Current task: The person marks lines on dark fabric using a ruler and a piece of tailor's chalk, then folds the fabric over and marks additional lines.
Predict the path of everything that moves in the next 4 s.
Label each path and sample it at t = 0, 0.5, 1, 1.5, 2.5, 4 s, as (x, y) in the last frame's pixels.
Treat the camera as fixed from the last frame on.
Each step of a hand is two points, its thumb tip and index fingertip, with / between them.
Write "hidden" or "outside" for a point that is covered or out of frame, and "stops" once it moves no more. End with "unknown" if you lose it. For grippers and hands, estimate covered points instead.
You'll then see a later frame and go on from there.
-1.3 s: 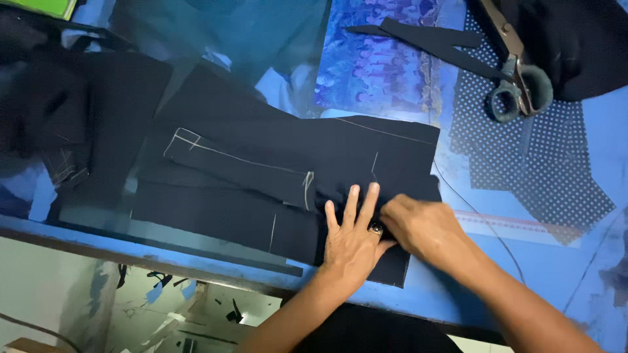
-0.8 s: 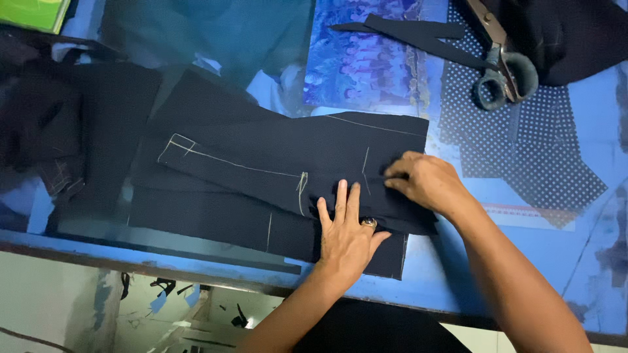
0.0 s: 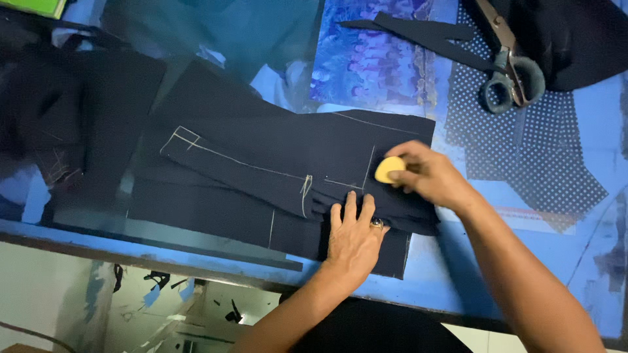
yellow tailor's chalk: (390, 170) (371, 183) (473, 151) hidden hidden (367, 173)
right hand: (394, 177)/(392, 152) (374, 186)/(362, 177) (473, 160)/(472, 133) (405, 129)/(408, 111) (398, 162)/(402, 151) (368, 176)/(359, 161)

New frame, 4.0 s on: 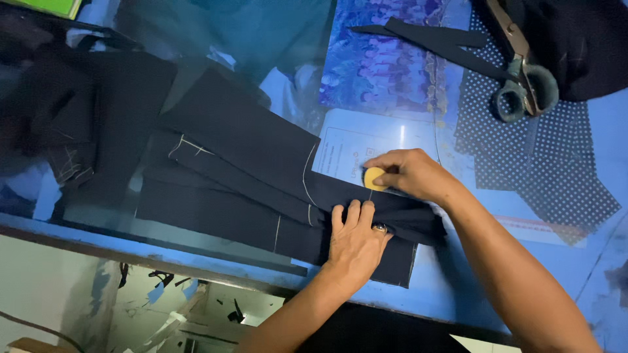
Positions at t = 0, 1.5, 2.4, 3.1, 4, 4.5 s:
dark navy fabric panel with chalk marks: (299, 193) (288, 192) (307, 180) (304, 184) (308, 179) (309, 176)
left hand: (389, 233)/(374, 236) (278, 140)/(273, 107) (279, 152)/(281, 141) (269, 188)/(268, 179) (270, 187)/(254, 192) (264, 169)/(256, 161)
right hand: (376, 181)/(367, 166) (394, 225)/(392, 202) (417, 161)/(417, 147) (386, 227)/(386, 218) (419, 158)/(415, 150) (422, 171)/(414, 159)

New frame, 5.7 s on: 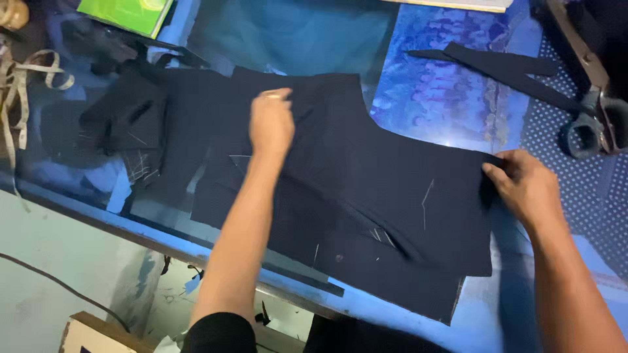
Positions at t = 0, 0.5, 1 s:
left hand: (286, 105)/(293, 92) (259, 121)/(245, 124) (307, 144)/(304, 140)

